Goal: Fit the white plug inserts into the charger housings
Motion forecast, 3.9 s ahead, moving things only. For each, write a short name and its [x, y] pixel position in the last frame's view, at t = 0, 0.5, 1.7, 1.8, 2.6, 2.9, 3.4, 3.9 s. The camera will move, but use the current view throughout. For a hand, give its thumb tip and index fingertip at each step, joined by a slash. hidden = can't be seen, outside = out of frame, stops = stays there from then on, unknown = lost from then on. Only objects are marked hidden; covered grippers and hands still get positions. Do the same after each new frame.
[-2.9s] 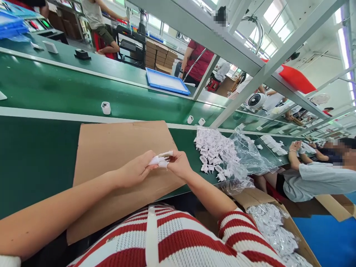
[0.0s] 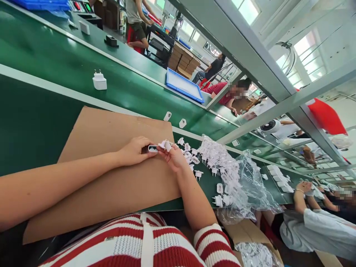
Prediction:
white charger housing: [152, 149] [150, 148] [142, 148] [142, 148] [162, 157] [170, 130] [159, 120] [159, 120]
white charger housing: [167, 116] [167, 116] [167, 116] [167, 116] [167, 116] [167, 116] [167, 116] [72, 79]
white plug insert: [165, 145] [153, 139] [143, 147] [144, 147] [168, 158] [174, 129] [162, 115] [162, 115]
white plug insert: hidden hidden hidden hidden hidden hidden [172, 148] [159, 157]
left hand: [155, 155]/[155, 148] [155, 156]/[156, 151] [156, 157]/[155, 154] [155, 157]/[155, 154] [158, 158]/[157, 152] [164, 133]/[162, 127] [140, 108]/[135, 91] [103, 92]/[98, 89]
right hand: [163, 143]/[162, 143] [162, 145]/[168, 140] [162, 152]/[157, 148] [163, 153]/[156, 148] [162, 153]/[158, 147] [172, 146]/[176, 137] [174, 147]/[176, 145] [159, 159]/[159, 153]

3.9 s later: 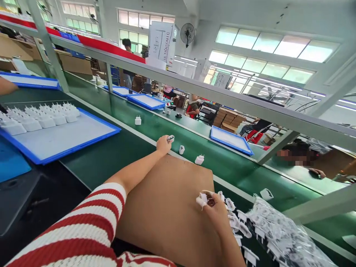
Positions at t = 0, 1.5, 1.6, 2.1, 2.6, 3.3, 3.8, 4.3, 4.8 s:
white charger housing: [171, 139] [195, 191] [195, 191] [194, 190] [193, 189] [190, 150] [180, 146] stops
white charger housing: [181, 150] [181, 150] [181, 150] [181, 150] [181, 150] [181, 150] [181, 150] [139, 123] [195, 187]
white plug insert: [202, 200] [200, 187] [200, 188] [197, 187] [196, 188] [192, 149] [181, 143] stops
left hand: [174, 141]/[172, 140] [197, 199]/[199, 194] [197, 199]/[198, 195] [196, 200]/[196, 196] [198, 199]/[195, 196] [195, 154]/[193, 152] [150, 131]/[144, 124] [143, 125]/[141, 124] [197, 191]/[197, 184]
right hand: [201, 199]/[202, 194] [203, 192]/[203, 187] [203, 192]/[202, 188] [201, 193]/[196, 189] [201, 195]/[196, 192] [224, 203]/[224, 196] [216, 200]/[218, 195] [212, 194]/[212, 194] [207, 191]/[208, 185]

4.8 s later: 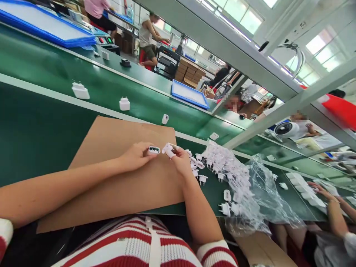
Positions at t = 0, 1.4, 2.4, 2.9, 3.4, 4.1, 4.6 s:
white charger housing: [154, 151] [160, 157] [146, 108] [132, 104] stops
white charger housing: [165, 119] [165, 119] hidden hidden hidden [152, 154] [152, 155]
white plug insert: [167, 150] [165, 156] [149, 105] [140, 102] [131, 100] stops
white plug insert: hidden hidden hidden hidden [175, 142] [164, 152] [164, 153]
left hand: [155, 154]/[155, 148] [156, 160]/[155, 158] [162, 114]/[156, 112] unknown
right hand: [165, 151]/[166, 145] [162, 157]/[154, 154] [181, 147]/[183, 144] [181, 142]/[183, 137] [175, 142]/[175, 138] [162, 149]/[165, 148] [162, 151]/[164, 146]

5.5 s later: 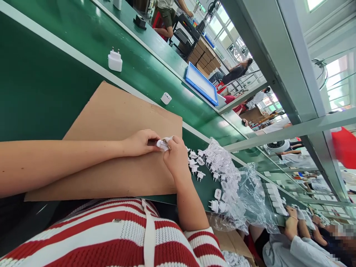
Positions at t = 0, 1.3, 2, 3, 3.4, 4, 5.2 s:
white charger housing: [160, 144] [161, 143] [173, 147] [174, 137] [178, 142] [168, 146] [168, 77]
white plug insert: [165, 144] [165, 142] [168, 144] [169, 135] [177, 145] [170, 149] [172, 71]
left hand: [163, 149]/[161, 144] [163, 149]/[161, 144] [162, 149]/[166, 140] [157, 133]/[168, 128] [166, 142]/[165, 138] [161, 148]/[159, 147] [142, 53]/[127, 33]
right hand: [171, 148]/[162, 144] [170, 147]/[165, 148] [166, 147]/[164, 145] [164, 139]/[166, 136] [169, 143]/[170, 136] [162, 148]/[164, 141] [183, 143]/[180, 136]

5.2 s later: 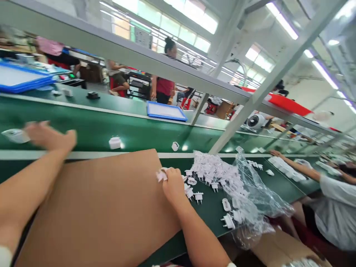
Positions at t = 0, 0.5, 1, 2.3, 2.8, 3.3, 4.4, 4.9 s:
white charger housing: [17, 136] hidden hidden [149, 188] [149, 188] [149, 184] [127, 138] [127, 138]
white charger housing: [175, 146] [175, 146] [175, 146] [175, 146] [175, 146] [175, 146] hidden [144, 178]
white plug insert: [161, 175] [157, 176] [153, 176] [161, 184] [156, 184] [153, 178] [127, 133] [127, 133]
right hand: [167, 178]/[162, 172] [138, 198]/[137, 189] [151, 179]/[153, 177] [145, 190]/[145, 184] [147, 190]/[145, 187] [156, 185]/[159, 170] [152, 193]/[156, 180] [153, 182]/[157, 183]

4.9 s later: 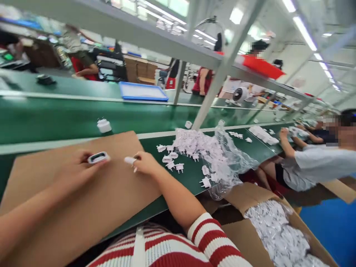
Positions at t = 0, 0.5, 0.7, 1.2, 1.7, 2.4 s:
white charger housing: [98, 158] [78, 175] [66, 181] [59, 187] [51, 193] [41, 198]
white plug insert: [130, 161] [132, 166] [129, 166] [118, 169] [117, 173] [113, 176]
left hand: [109, 164]/[97, 161] [111, 177]/[109, 171] [110, 180]/[110, 174] [112, 181]/[113, 176] [111, 186]/[115, 178] [111, 185]/[113, 181]
right hand: [127, 164]/[132, 165] [128, 173]/[130, 159] [130, 169]/[124, 162] [119, 169]/[115, 165] [114, 170]/[118, 168] [115, 177]/[106, 174]

